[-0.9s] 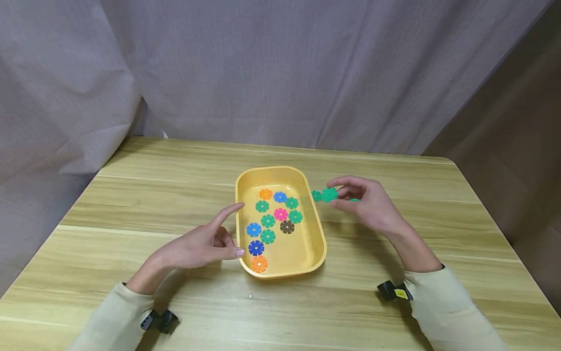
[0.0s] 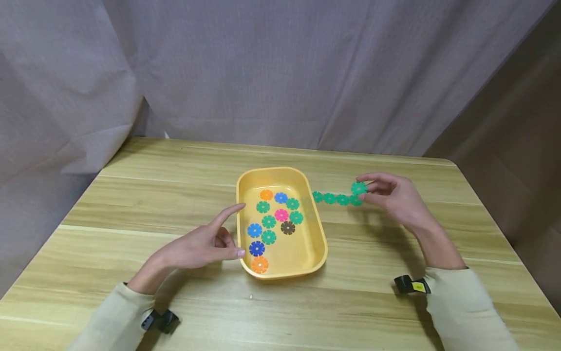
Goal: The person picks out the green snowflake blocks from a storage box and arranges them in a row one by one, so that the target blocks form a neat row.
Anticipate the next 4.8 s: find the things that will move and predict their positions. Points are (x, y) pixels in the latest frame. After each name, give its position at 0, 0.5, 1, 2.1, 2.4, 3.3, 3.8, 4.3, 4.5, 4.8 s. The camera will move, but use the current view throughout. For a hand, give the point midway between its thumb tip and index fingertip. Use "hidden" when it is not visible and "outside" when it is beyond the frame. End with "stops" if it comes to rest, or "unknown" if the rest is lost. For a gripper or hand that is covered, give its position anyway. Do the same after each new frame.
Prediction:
green snowflake block: (359, 189) (367, 190) (371, 192) (371, 198) stops
right hand: (366, 189) (374, 189) (378, 191) (378, 197) (377, 198) (378, 199) (377, 199) (378, 198) (380, 192) unknown

